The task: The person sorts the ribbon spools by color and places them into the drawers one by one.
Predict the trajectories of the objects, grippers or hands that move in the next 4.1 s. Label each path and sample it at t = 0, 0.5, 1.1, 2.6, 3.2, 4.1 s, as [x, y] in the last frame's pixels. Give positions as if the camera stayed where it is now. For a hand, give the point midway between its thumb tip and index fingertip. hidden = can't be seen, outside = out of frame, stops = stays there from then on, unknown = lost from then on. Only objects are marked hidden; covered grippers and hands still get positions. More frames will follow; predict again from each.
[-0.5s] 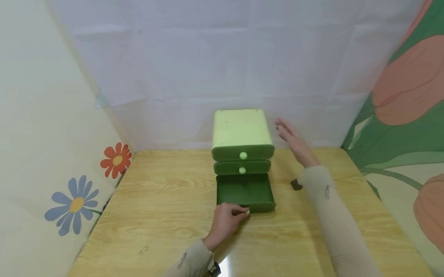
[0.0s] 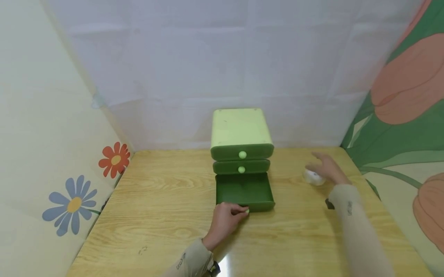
white spool of cream ribbon: [314, 176] [314, 175] [313, 175] [278, 179] [268, 184] [262, 187]
right hand: [300, 159] [306, 178] [303, 173] [271, 177] [261, 181] [255, 184]

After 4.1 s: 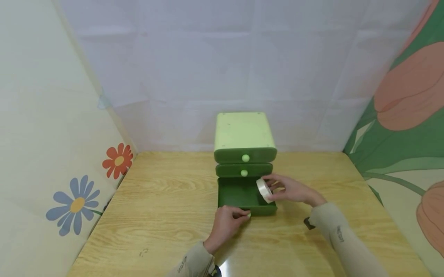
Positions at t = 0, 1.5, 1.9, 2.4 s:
white spool of cream ribbon: [265, 191] [253, 195] stops
right hand: [258, 187] [265, 158] [260, 128] [245, 132]

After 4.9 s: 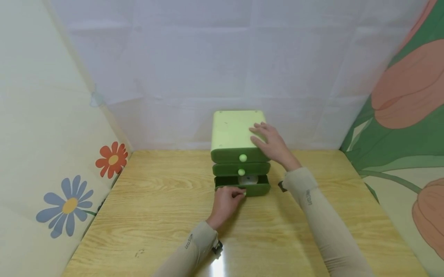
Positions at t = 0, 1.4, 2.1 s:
left hand: [238, 193] [236, 184] [237, 183]

